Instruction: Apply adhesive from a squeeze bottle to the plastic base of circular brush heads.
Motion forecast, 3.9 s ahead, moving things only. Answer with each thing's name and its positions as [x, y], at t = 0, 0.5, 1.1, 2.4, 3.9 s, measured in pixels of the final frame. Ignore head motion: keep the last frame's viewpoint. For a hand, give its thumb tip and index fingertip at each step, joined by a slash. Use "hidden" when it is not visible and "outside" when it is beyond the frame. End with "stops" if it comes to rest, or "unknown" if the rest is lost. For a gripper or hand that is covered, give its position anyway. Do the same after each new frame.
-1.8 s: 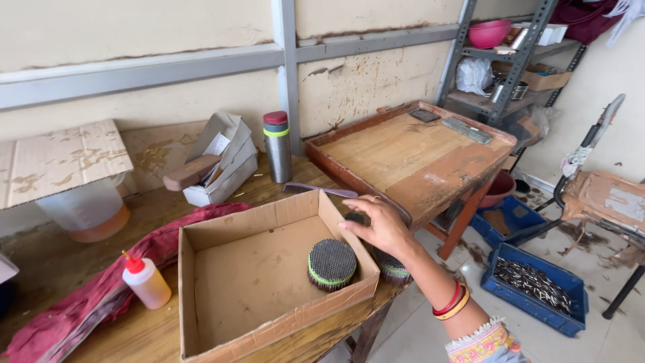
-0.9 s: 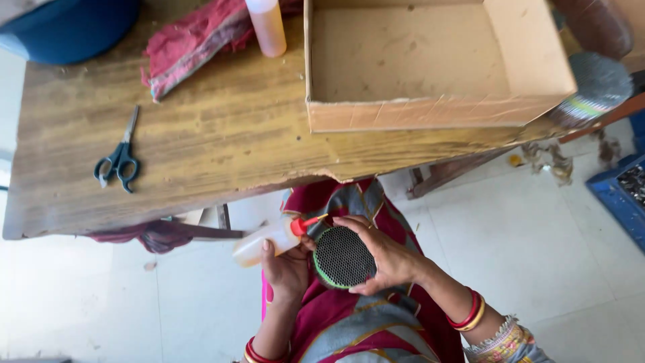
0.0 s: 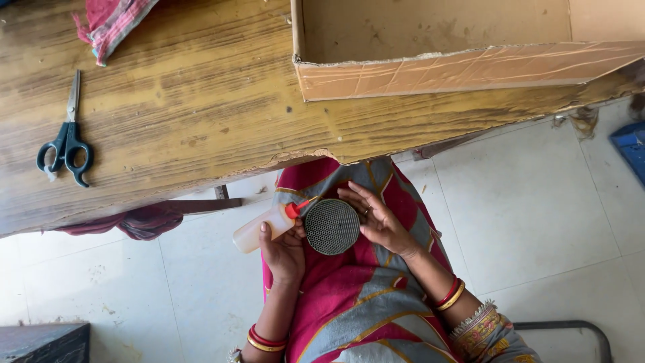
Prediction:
glue squeeze bottle with red nozzle: [267, 227] [271, 234] [309, 275] [333, 287] [336, 292]
left hand: [262, 223]/[286, 210] [270, 234]/[292, 220] [330, 269]/[321, 244] [354, 277]/[335, 245] [354, 281]/[337, 250]
right hand: [361, 230]/[351, 183] [336, 255]/[338, 191] [340, 256]/[338, 195] [341, 265]/[339, 202] [343, 266]/[341, 200]

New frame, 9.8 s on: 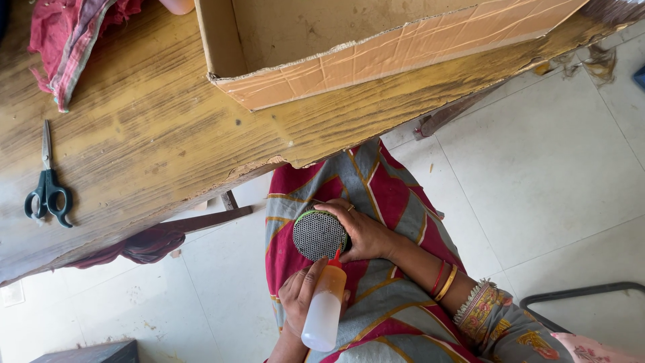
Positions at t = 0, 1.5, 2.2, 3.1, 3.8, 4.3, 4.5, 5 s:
glue squeeze bottle with red nozzle: [324, 305] [322, 306] [322, 311] [321, 291] stops
left hand: [349, 287]/[324, 258] [346, 288]/[321, 259] [347, 294]/[322, 263] [346, 272]/[319, 245] [346, 275]/[320, 246] stops

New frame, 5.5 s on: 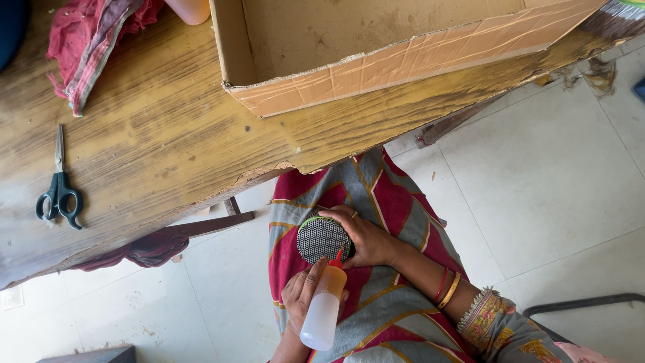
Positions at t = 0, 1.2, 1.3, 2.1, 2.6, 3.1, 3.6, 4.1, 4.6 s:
glue squeeze bottle with red nozzle: [324, 305] [322, 311] [323, 309] [322, 314] [320, 314] [321, 315] stops
left hand: [349, 286]/[323, 258] [348, 294]/[324, 264] [348, 294]/[324, 264] [347, 299]/[323, 268] [345, 299]/[322, 267] [345, 300]/[321, 269] [344, 302]/[319, 271] [344, 303]/[320, 273] [350, 303]/[324, 271]

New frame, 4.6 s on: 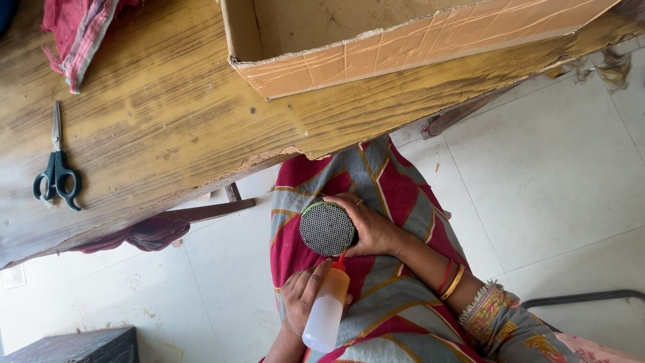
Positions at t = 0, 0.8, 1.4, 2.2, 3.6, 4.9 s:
glue squeeze bottle with red nozzle: [326, 307] [320, 286] [327, 285] [326, 287] stops
left hand: [353, 291]/[328, 259] [348, 267]/[323, 240] [356, 269]/[326, 238] [354, 269]/[325, 239] [354, 273]/[326, 242] [353, 276]/[324, 244]

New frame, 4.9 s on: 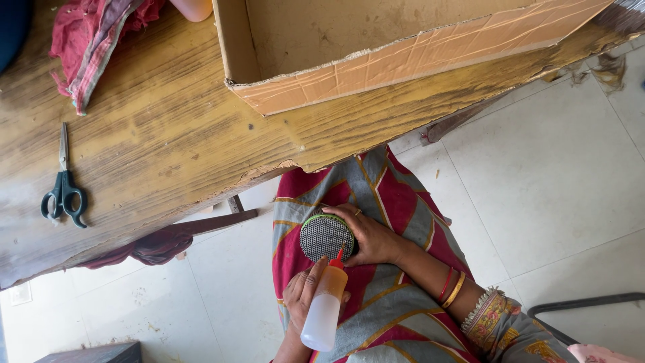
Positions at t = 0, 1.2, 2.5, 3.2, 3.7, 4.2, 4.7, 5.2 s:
glue squeeze bottle with red nozzle: [324, 305] [325, 310] [322, 315] stops
left hand: [351, 288]/[322, 257] [348, 293]/[322, 263] [349, 299]/[322, 266] [347, 300]/[321, 268] [347, 303]/[319, 270] stops

